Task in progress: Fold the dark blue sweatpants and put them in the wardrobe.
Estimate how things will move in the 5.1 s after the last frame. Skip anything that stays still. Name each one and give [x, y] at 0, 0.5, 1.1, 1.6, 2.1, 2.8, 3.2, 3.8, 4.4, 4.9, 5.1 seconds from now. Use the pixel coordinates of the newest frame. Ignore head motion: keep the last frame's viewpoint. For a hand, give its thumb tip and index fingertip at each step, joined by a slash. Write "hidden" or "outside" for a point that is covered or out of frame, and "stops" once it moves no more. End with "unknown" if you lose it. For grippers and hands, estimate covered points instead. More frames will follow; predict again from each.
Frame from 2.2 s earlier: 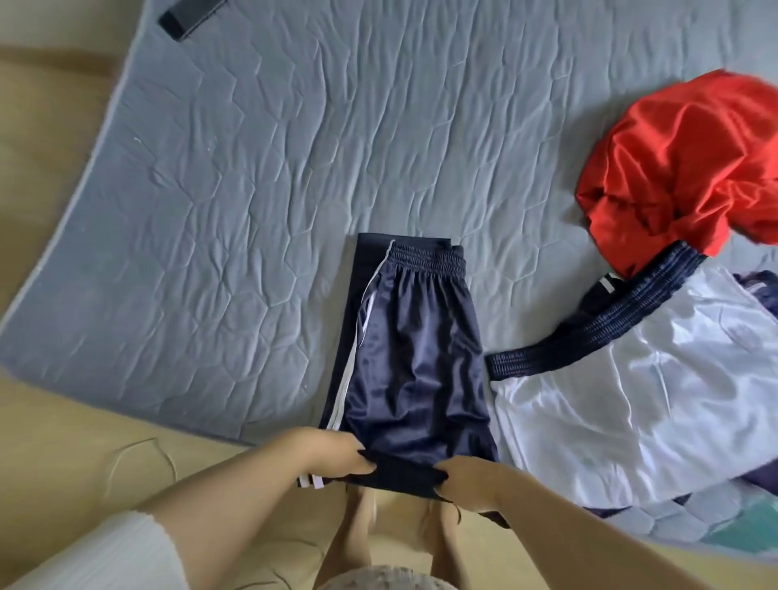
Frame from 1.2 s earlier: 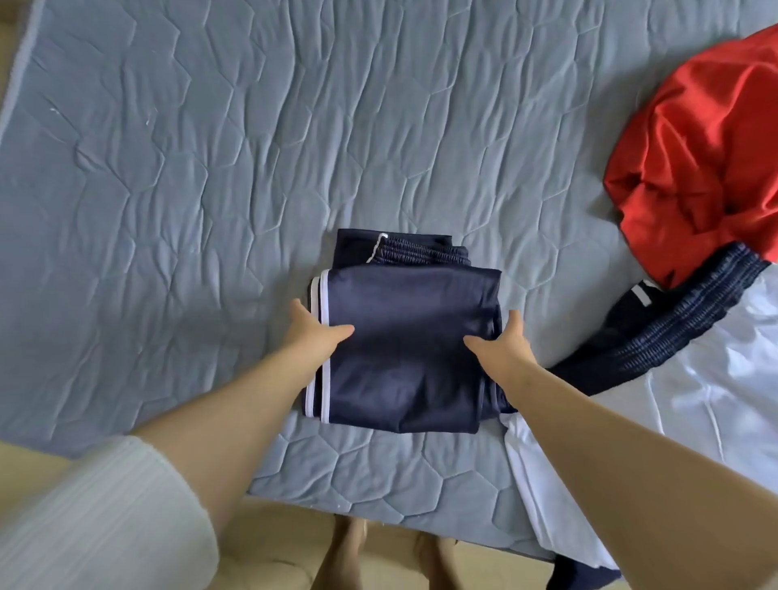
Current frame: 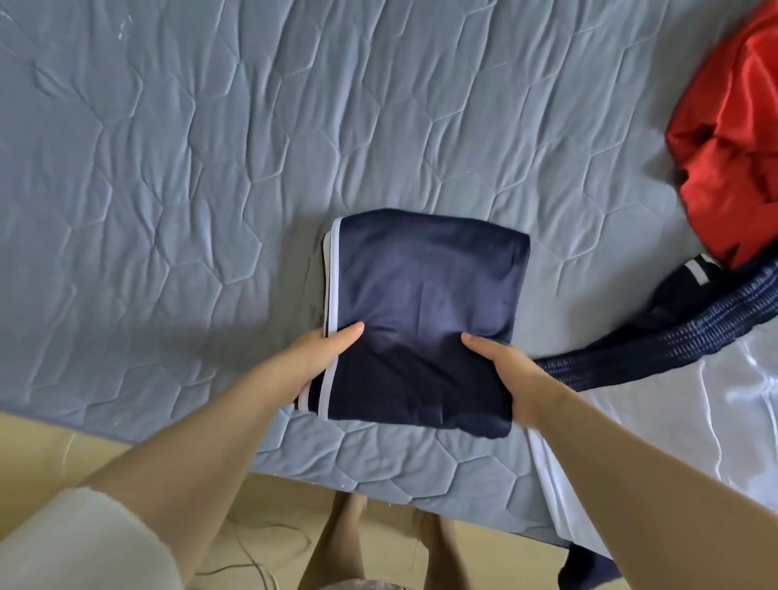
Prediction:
dark blue sweatpants: [419, 322] [411, 354] outside hidden hidden hidden hidden hidden hidden hidden hidden
left hand: [365, 323]/[357, 330] [351, 338]/[337, 336] outside/[37, 470] unknown
right hand: [456, 337]/[457, 343] [442, 353]/[442, 372] [399, 486]/[401, 456] unknown

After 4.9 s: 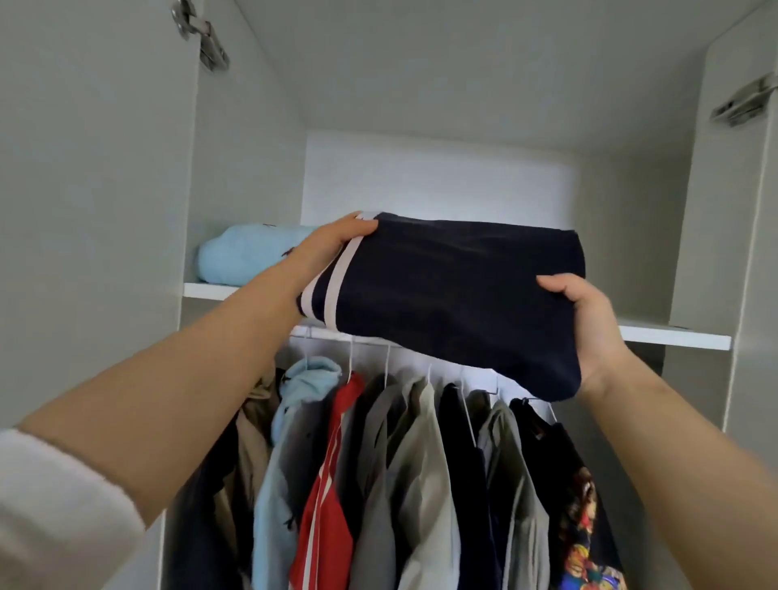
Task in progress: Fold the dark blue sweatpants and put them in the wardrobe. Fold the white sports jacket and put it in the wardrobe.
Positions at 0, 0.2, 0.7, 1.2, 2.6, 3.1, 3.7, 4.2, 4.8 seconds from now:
dark blue sweatpants: [450, 296] [442, 259] [434, 293] [438, 292] [433, 287] [433, 288] [420, 288] [420, 288] hidden
left hand: [375, 227]/[391, 222] [387, 207]/[400, 204] [396, 264]/[396, 237] [414, 281]/[410, 289] [412, 273]/[397, 283] [410, 280]/[409, 280] [413, 331]/[421, 296] outside unknown
right hand: [528, 284]/[504, 281] [504, 253]/[489, 252] [474, 281]/[491, 270] [478, 276]/[481, 285] [450, 282]/[456, 300] [458, 270]/[454, 269] [450, 332]/[466, 301] outside unknown

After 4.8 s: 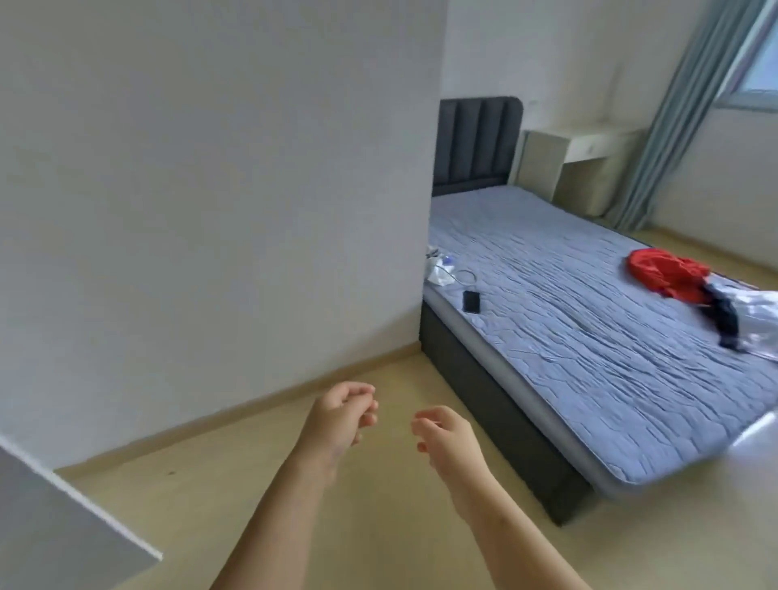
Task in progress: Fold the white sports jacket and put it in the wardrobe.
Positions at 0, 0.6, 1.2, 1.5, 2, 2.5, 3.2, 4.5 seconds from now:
white sports jacket with navy sleeves: [748, 316] [748, 316] [748, 316] [748, 316] [748, 316] [748, 316] [748, 316] [767, 254]
left hand: [366, 396]/[378, 392] [568, 363]/[579, 362] [697, 341]/[707, 344] outside outside outside outside [726, 227]/[730, 229]
right hand: [412, 423]/[407, 417] [627, 410]/[621, 404] [750, 386]/[747, 382] outside outside outside outside [775, 260]/[775, 258]

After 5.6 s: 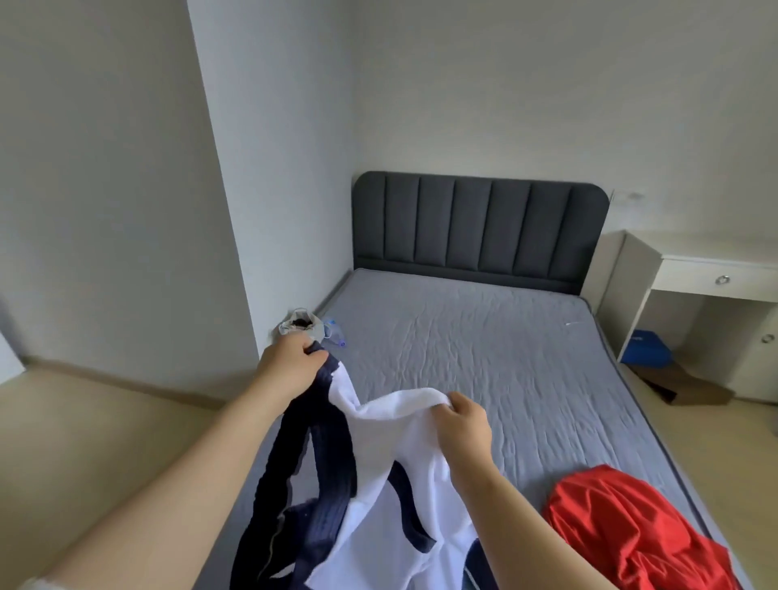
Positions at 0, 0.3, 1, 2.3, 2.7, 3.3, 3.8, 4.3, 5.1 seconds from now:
white sports jacket with navy sleeves: [377, 493] [409, 519] [412, 525] [407, 540] [415, 550] [404, 552] [414, 567] [392, 555] [441, 588]
left hand: [318, 348]/[311, 361] [412, 431]/[378, 371] [405, 398]/[409, 403] [375, 415]/[388, 423] [414, 520]/[419, 457] [383, 420]/[407, 432] [394, 439]/[399, 452] [398, 391]/[392, 403] [432, 489]/[437, 474]
right hand: [442, 414]/[447, 417] [434, 407]/[441, 418] [439, 440]/[447, 476] [425, 501]/[426, 523] [453, 409]/[444, 423] [388, 505]/[392, 466] [405, 442]/[421, 455] [404, 539]/[437, 460] [470, 459]/[459, 446]

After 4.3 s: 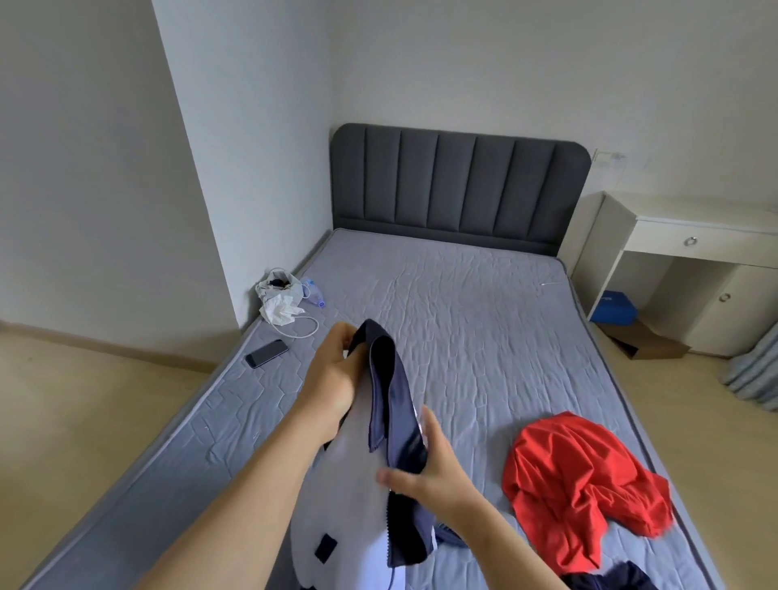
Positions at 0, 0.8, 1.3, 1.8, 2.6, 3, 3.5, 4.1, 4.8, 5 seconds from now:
white sports jacket with navy sleeves: [359, 487] [406, 515] [343, 552] outside [352, 425] [380, 434] [380, 434] [368, 470] [390, 471] [398, 468]
left hand: [369, 339]/[362, 350] [400, 430]/[405, 415] [360, 387]/[352, 365] [173, 407]/[162, 391] [366, 328]/[352, 302] [377, 388]/[375, 367] [366, 535]/[371, 508] [307, 589]/[333, 567] [403, 559]/[400, 528] [418, 530]/[415, 510]
right hand: [372, 475]/[408, 406] [437, 401]/[427, 390] [398, 431]/[388, 432] [332, 498]/[300, 510] [431, 382]/[425, 381] [408, 407]/[427, 389] [387, 547]/[405, 527] outside outside/[447, 588] [472, 540]/[474, 533]

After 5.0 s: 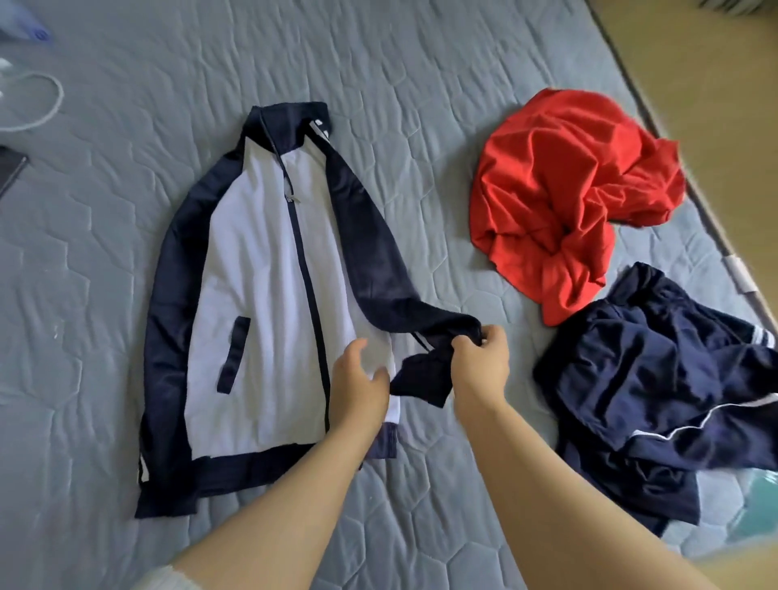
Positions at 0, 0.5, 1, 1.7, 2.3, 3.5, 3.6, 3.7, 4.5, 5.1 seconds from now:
white sports jacket with navy sleeves: [292, 316] [300, 296] [297, 299] [290, 295] [320, 298] [228, 319] [209, 320] [198, 322] [286, 312] [326, 305]
left hand: [375, 363]/[361, 334] [387, 335]/[402, 315] [382, 441]/[387, 392] [315, 415]/[327, 391] [360, 432]/[369, 414] outside outside outside [223, 156]/[238, 139] [271, 428]/[240, 431]
right hand: [463, 345]/[465, 338] [493, 280]/[532, 260] [394, 434]/[407, 406] [366, 397]/[358, 412] [444, 451]/[448, 427] [167, 438]/[175, 421] [149, 440]/[159, 420] [140, 441]/[152, 419] [341, 367]/[344, 350] [352, 468]/[341, 408]

